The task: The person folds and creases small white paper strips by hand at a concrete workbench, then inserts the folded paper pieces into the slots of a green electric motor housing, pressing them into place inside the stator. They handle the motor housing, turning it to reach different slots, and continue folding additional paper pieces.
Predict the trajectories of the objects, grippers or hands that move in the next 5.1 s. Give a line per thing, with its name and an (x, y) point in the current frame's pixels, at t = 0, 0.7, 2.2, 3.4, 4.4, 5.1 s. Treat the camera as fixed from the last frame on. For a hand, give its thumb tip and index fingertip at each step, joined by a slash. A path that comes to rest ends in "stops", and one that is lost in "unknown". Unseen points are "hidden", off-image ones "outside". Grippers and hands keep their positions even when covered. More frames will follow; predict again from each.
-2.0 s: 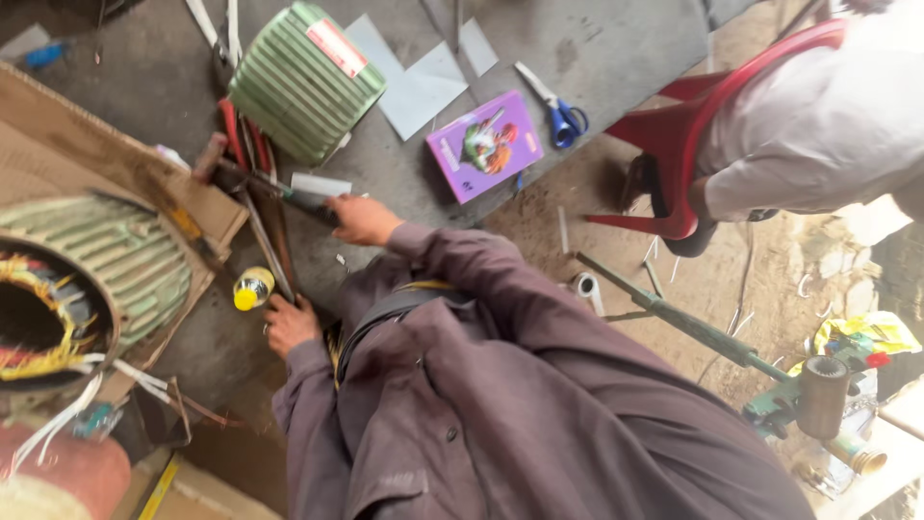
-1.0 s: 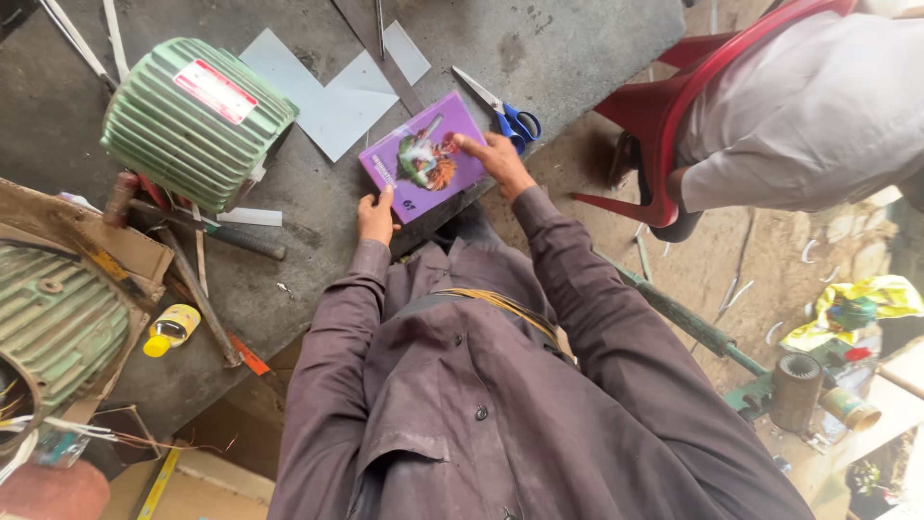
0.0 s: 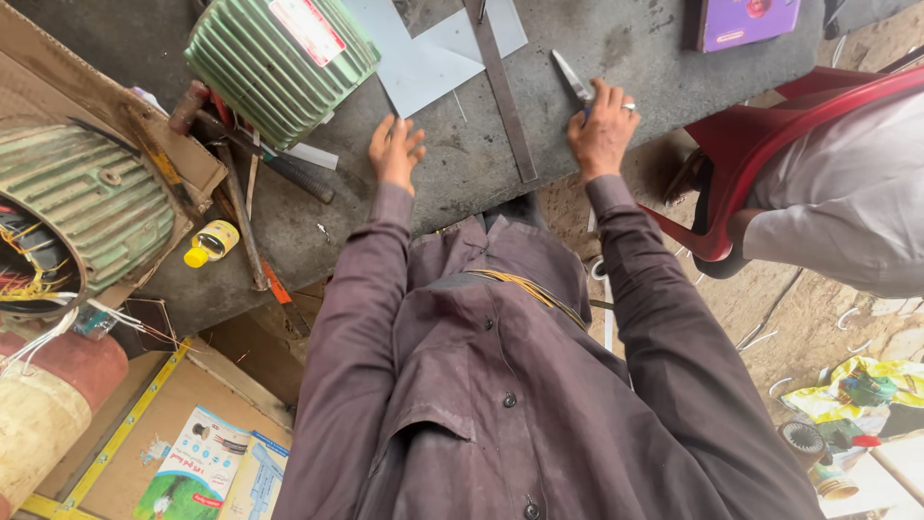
blue-handled scissors: (583, 92) (608, 77) (719, 19) hidden hidden hidden
large L-shaped white paper sheet: (411, 61) (415, 70) (763, 52) hidden hidden hidden
red plastic chair: hidden hidden hidden (540, 270) (470, 287) (470, 287)
left hand: (401, 108)/(392, 103) (401, 102)/(407, 105) (622, 107)/(615, 103) (387, 226)/(378, 209) (347, 200)/(315, 199) (284, 186)/(249, 188)
right hand: (585, 104)/(597, 67) (611, 85)/(622, 54) outside (535, 233)/(562, 215) (469, 240)/(476, 227) (412, 232)/(401, 220)

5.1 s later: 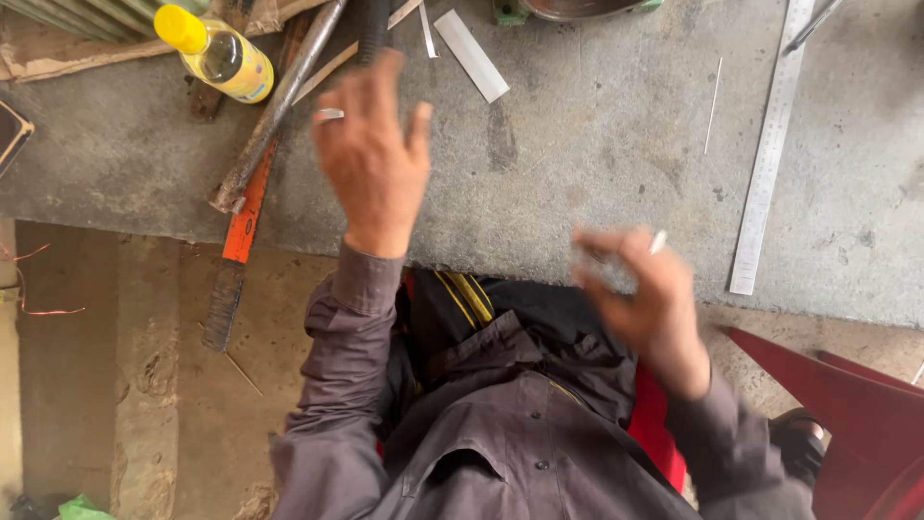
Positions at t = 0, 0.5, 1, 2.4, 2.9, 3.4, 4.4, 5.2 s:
stack of white paper strips: hidden outside hidden (667, 245) hidden hidden (635, 206) (608, 209)
left hand: (431, 103)/(392, 62) (498, 90)/(459, 47) (533, 108)/(507, 65) (488, 221)/(483, 198) unknown
right hand: (574, 273)/(580, 240) (571, 9)/outside unknown

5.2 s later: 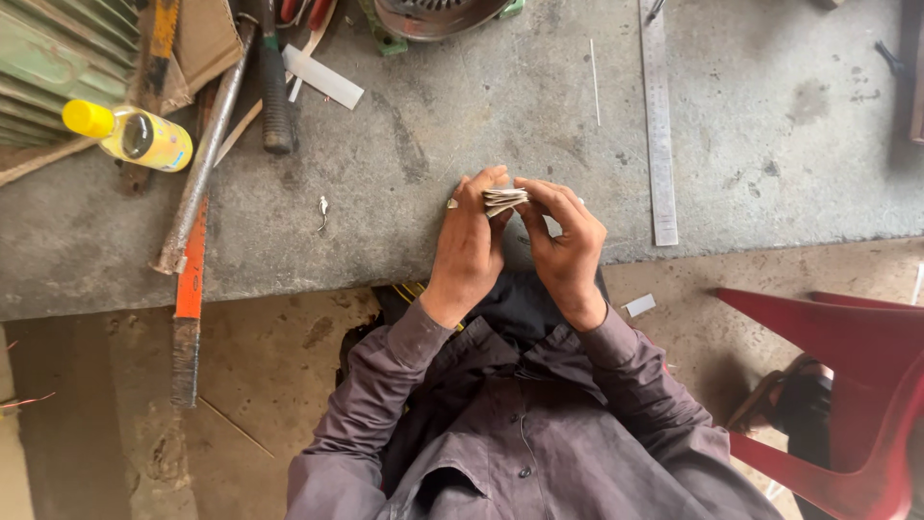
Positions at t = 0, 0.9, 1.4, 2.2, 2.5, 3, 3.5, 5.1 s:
stack of white paper strips: (504, 199) (502, 174) (411, 176) (248, 154) (259, 132) (248, 145) (252, 166) (252, 166)
single white paper strip: hidden hidden (434, 154) (473, 164) (475, 175) (484, 171) (487, 214) hidden
left hand: (506, 209)/(498, 173) (504, 197)/(489, 177) (429, 185)/(417, 172) (252, 162)/(218, 149) (267, 143)/(231, 124) (249, 148)/(203, 133) (481, 200)/(476, 187) unknown
right hand: (521, 201)/(525, 178) (510, 182)/(517, 160) (435, 165)/(440, 150) (475, 167)/(477, 169) (478, 176)/(479, 179) (487, 175)/(488, 171) (501, 224)/(505, 202) (746, 302)/(822, 266)

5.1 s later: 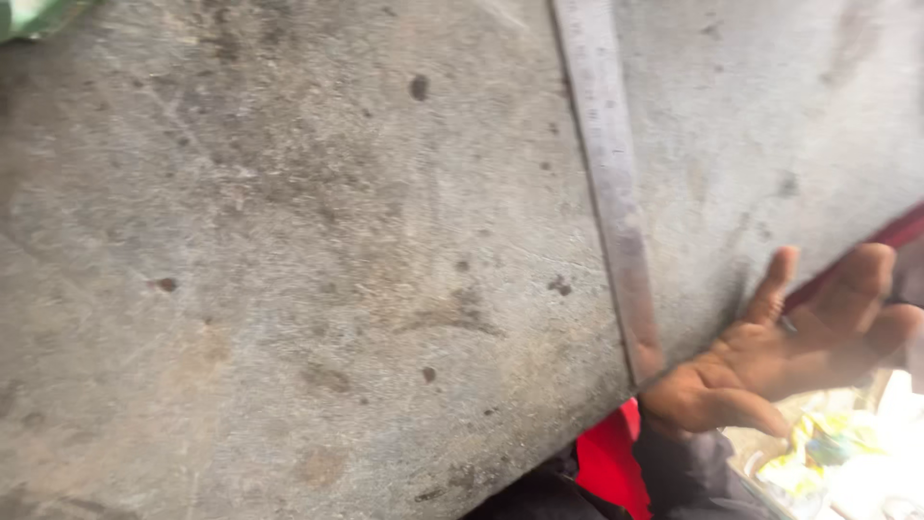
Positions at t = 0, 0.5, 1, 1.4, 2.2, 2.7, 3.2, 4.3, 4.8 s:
steel ruler: (606, 181) (606, 181) (606, 181) (606, 181) (606, 181) (734, 320) outside stops
single white paper strip: hidden hidden outside outside (374, 471) (357, 371) (392, 462) (386, 440) (393, 449)

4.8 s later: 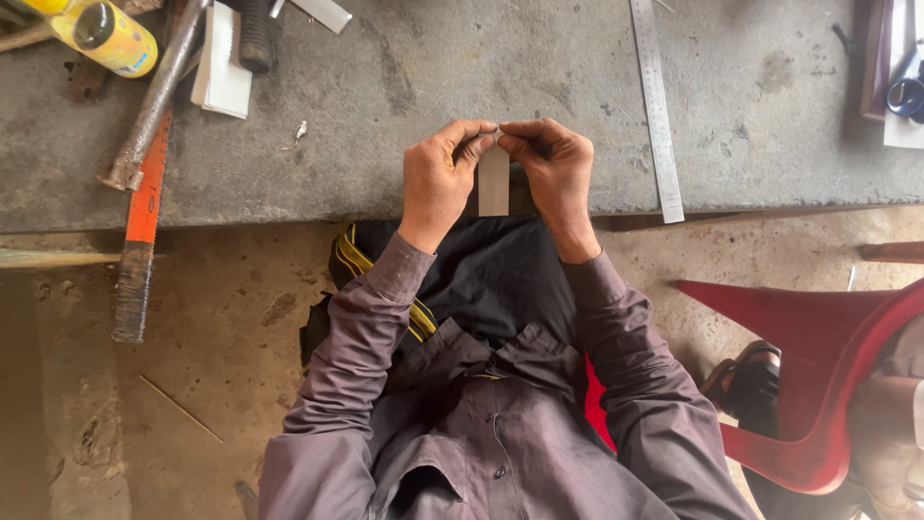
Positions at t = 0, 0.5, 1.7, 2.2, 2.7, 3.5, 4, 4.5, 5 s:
single white paper strip: (494, 176) (493, 181) (490, 180) (496, 180) (530, 146) (502, 168) (498, 173) (504, 175) (503, 184)
left hand: (492, 136)/(491, 125) (493, 137)/(490, 129) (488, 136)/(487, 133) (499, 144)/(492, 136) (513, 187)/(492, 143) (494, 132)/(492, 125) (485, 131)/(487, 119) (493, 130)/(493, 134) (495, 142)/(497, 134)
right hand: (504, 138)/(505, 128) (502, 140)/(506, 134) (503, 137)/(503, 134) (504, 133)/(504, 131) (536, 121)/(549, 90) (501, 124)/(501, 112) (498, 132)/(500, 120) (507, 139)/(511, 133) (508, 145)/(510, 135)

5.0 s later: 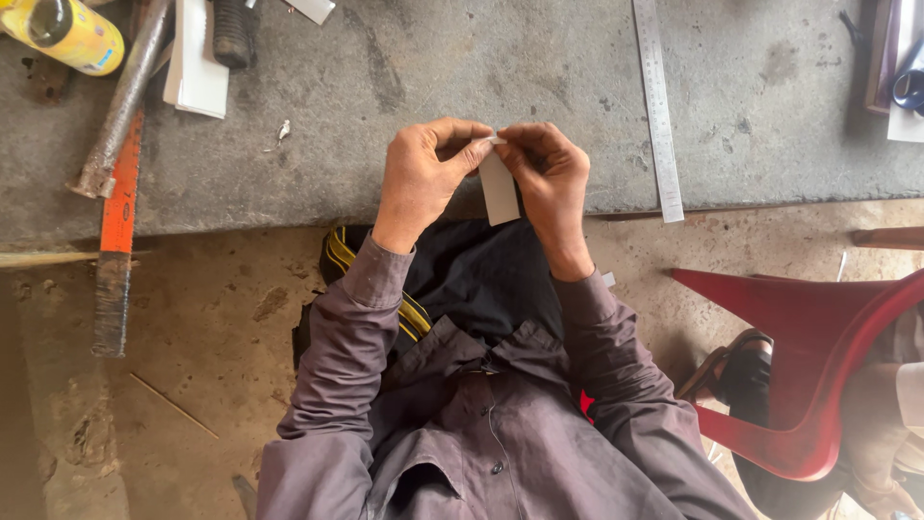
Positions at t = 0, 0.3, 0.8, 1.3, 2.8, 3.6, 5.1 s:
single white paper strip: (498, 183) (493, 184) (488, 184) (490, 184) (483, 189) (476, 189) (475, 146)
left hand: (489, 141)/(491, 131) (491, 142)/(487, 132) (488, 140)/(485, 131) (485, 144)/(484, 136) (485, 144)/(478, 141) (478, 144)/(475, 145) (539, 189)/(517, 147)
right hand: (502, 143)/(505, 132) (502, 144)/(504, 129) (494, 150)/(500, 131) (493, 156)/(498, 137) (496, 149)/(497, 143) (494, 156)/(493, 148) (683, 86)/(688, 66)

